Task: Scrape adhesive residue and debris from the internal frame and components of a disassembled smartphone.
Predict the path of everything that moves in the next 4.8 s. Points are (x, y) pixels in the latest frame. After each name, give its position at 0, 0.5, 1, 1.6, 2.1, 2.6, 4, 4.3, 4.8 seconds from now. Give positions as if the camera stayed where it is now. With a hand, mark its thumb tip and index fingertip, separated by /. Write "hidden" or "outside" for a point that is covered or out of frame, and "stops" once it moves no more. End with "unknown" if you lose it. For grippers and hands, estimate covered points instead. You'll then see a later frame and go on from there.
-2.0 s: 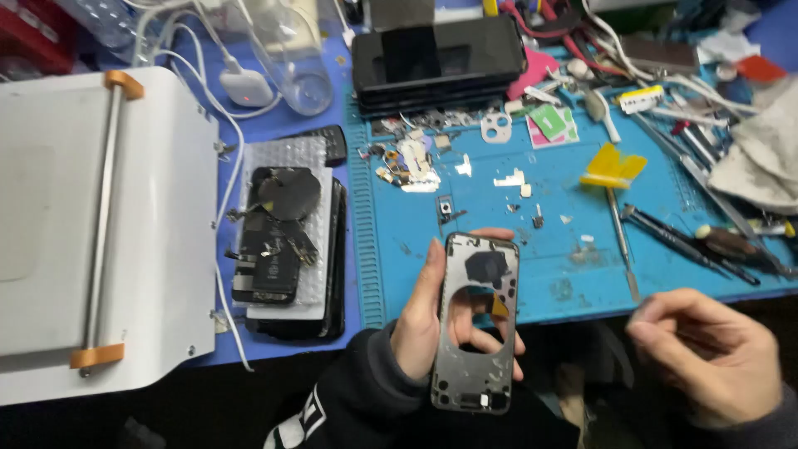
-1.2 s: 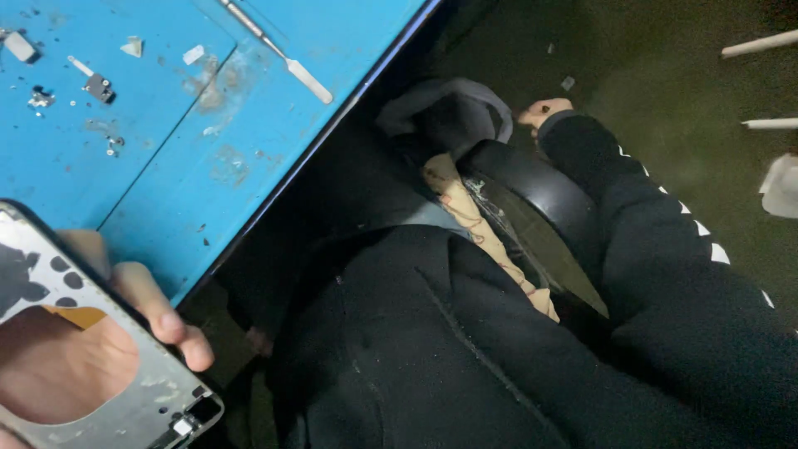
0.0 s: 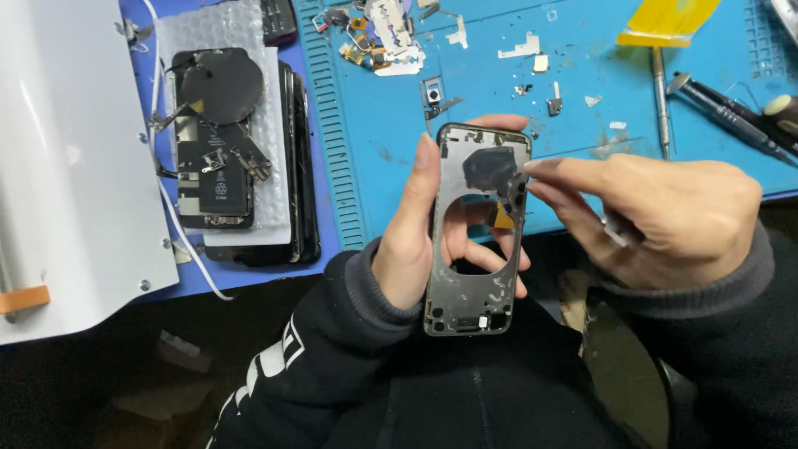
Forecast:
phone housing frame: (476, 231) (474, 221) (467, 223) (462, 217) (469, 225) (472, 230) (465, 211) stops
double-edge razor blade: (618, 226) (555, 242) hidden hidden hidden hidden (531, 221) (525, 223) (525, 227)
left hand: (411, 125)/(517, 126) (422, 111)/(518, 116) (400, 116)/(516, 128) (394, 117)/(504, 122) (410, 116)/(520, 108) (408, 120)/(518, 112) (406, 122)/(495, 119) (419, 129)/(493, 115) (414, 125)/(494, 120)
right hand: (544, 189)/(543, 161) (541, 205)/(524, 160) (714, 284)/(714, 277) (689, 279)/(692, 272) unknown

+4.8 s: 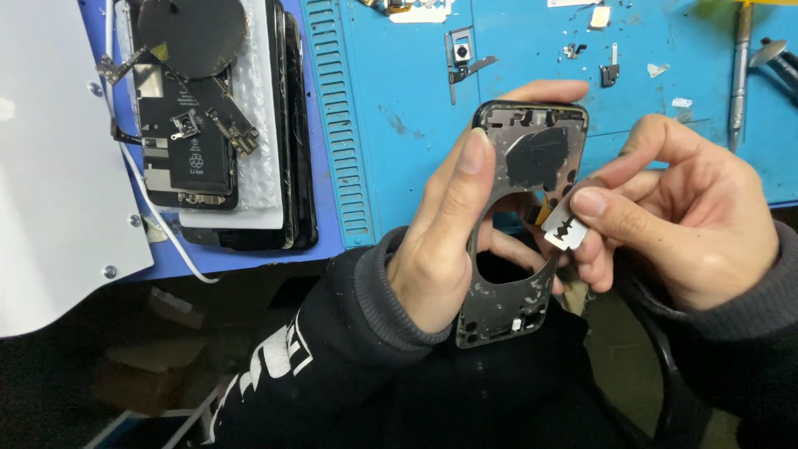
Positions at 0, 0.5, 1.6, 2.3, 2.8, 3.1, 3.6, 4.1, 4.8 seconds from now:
double-edge razor blade: (569, 223) (572, 226) (571, 225) (563, 215) (554, 208) (551, 209) stops
left hand: (470, 109)/(564, 95) (499, 116)/(581, 104) (498, 118)/(583, 104) (504, 126)/(583, 105) (484, 121)/(579, 112) (471, 116)/(577, 106) (468, 102)/(580, 101) (476, 125)/(578, 111) (487, 123)/(586, 110)
right hand: (599, 201)/(609, 191) (596, 198)/(605, 192) (597, 195)/(608, 192) (597, 187)/(608, 191) (596, 189)/(608, 194) (584, 200)/(581, 204) (584, 192)/(592, 198) (578, 188)/(590, 202) (579, 191)/(588, 207)

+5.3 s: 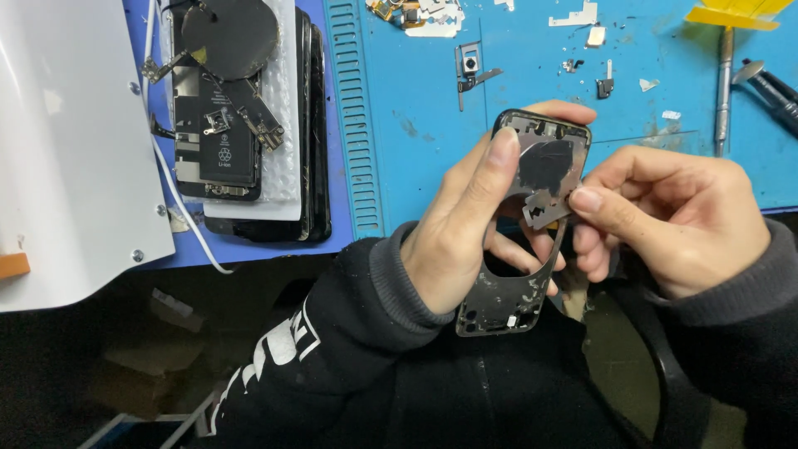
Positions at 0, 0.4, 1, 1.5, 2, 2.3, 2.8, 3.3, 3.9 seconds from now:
double-edge razor blade: (547, 207) (549, 210) (552, 204) (557, 188) (551, 199) (551, 202) (556, 196) (554, 200) (565, 204)
left hand: (499, 114)/(583, 115) (519, 119)/(587, 120) (494, 99)/(586, 114) (478, 91)/(578, 106) (477, 99)/(575, 110) (484, 100)/(579, 110) (498, 123)/(574, 110) (510, 131)/(578, 115) (498, 136)/(572, 116)
right hand: (588, 199)/(580, 208) (577, 196)/(575, 204) (585, 183)/(581, 195) (593, 168)/(586, 180) (580, 189)/(580, 194) (581, 196)/(584, 189) (586, 186)/(591, 182) (587, 187)/(594, 180) (609, 196)/(598, 197)

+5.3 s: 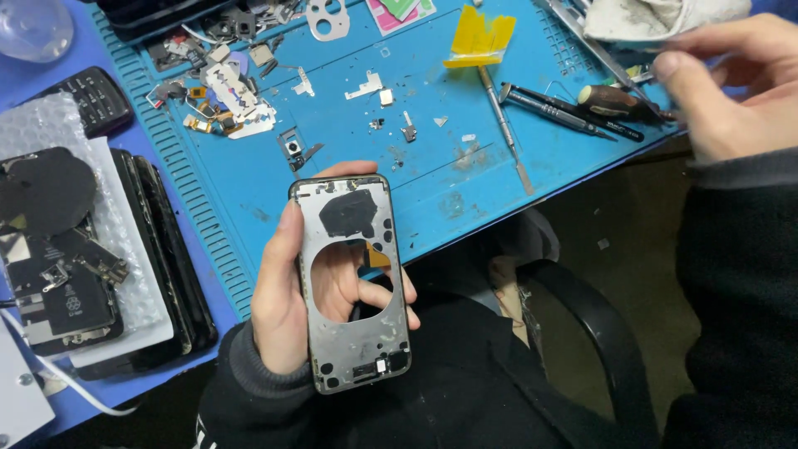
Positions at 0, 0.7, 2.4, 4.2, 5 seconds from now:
phone housing frame: (350, 284) (353, 279) (336, 264) (354, 284) (342, 300)
metal spatula pry tool: (503, 122) (503, 122) hidden hidden (544, 252)
left hand: (290, 202)/(369, 169) (285, 194)/(373, 163) (254, 173)/(359, 148) (270, 202)/(374, 171) (252, 232)/(347, 184)
right hand: (677, 78)/(680, 67) (643, 113)/(650, 97) unknown

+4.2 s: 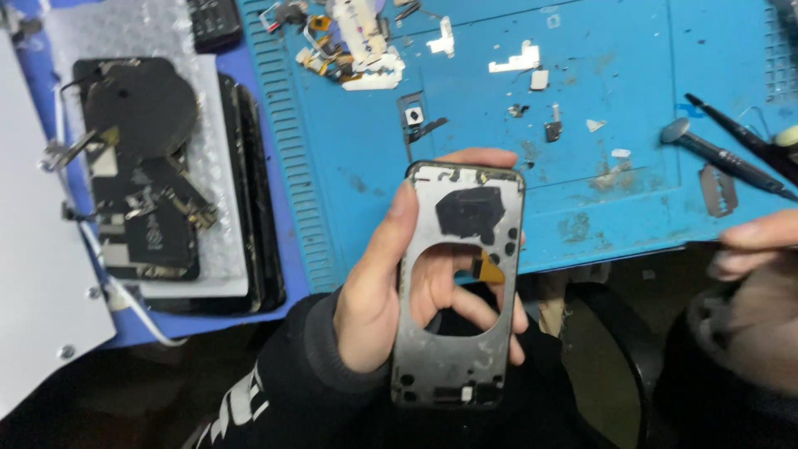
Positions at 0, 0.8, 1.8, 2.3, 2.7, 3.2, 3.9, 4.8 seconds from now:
phone housing frame: (458, 284) (442, 297) (437, 299) (438, 300) (441, 301) (439, 294) stops
metal spatula pry tool: hidden (629, 288) (570, 310) (559, 329) (563, 339) (577, 320) (618, 289) (602, 327)
left hand: (397, 174)/(506, 161) (376, 206)/(481, 173) (361, 207)/(461, 166) (377, 194)/(471, 191) (393, 200)/(487, 191) (410, 192)/(493, 190) (399, 198)/(486, 177) (399, 193)/(481, 174)

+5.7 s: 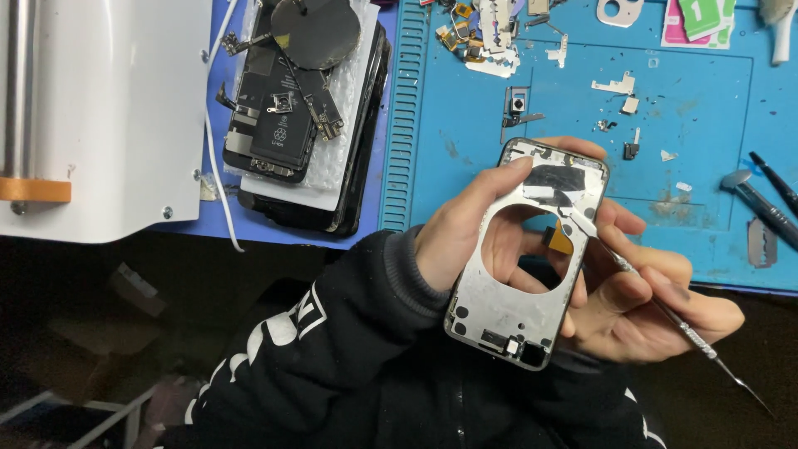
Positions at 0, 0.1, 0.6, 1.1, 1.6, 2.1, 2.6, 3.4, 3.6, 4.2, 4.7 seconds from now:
phone housing frame: (526, 253) (525, 254) (521, 247) (522, 322) (501, 331) (486, 306) (508, 239) (442, 244) (510, 265) (539, 286) (532, 280)
metal spatula pry tool: (663, 308) (664, 299) (702, 283) (734, 84) (460, 36) (700, 75) (783, 439) (686, 354) (684, 348) (671, 301) (643, 287)
small dark glass shard: (562, 200) (546, 189) (430, 111) (430, 111) hidden hidden hidden hidden hidden hidden hidden
left hand: (525, 151)/(589, 167) (526, 151)/(591, 170) (508, 141)/(585, 155) (528, 308)/(617, 266) (512, 296)/(596, 271) (495, 201)/(580, 211) (507, 149)/(566, 145) (430, 218)/(470, 178) (508, 197)/(542, 176) (524, 189)/(580, 192) (511, 192)/(573, 193)
right hand: (602, 253)/(592, 223) (622, 260)/(609, 228) (723, 287)/(718, 277) (678, 131)/(641, 105) (467, 82)/(465, 55) (628, 127)/(643, 96) (729, 428)/(724, 423) (667, 365)/(660, 360) (692, 322)/(684, 315) (741, 359)/(701, 308) (667, 305)/(682, 282)

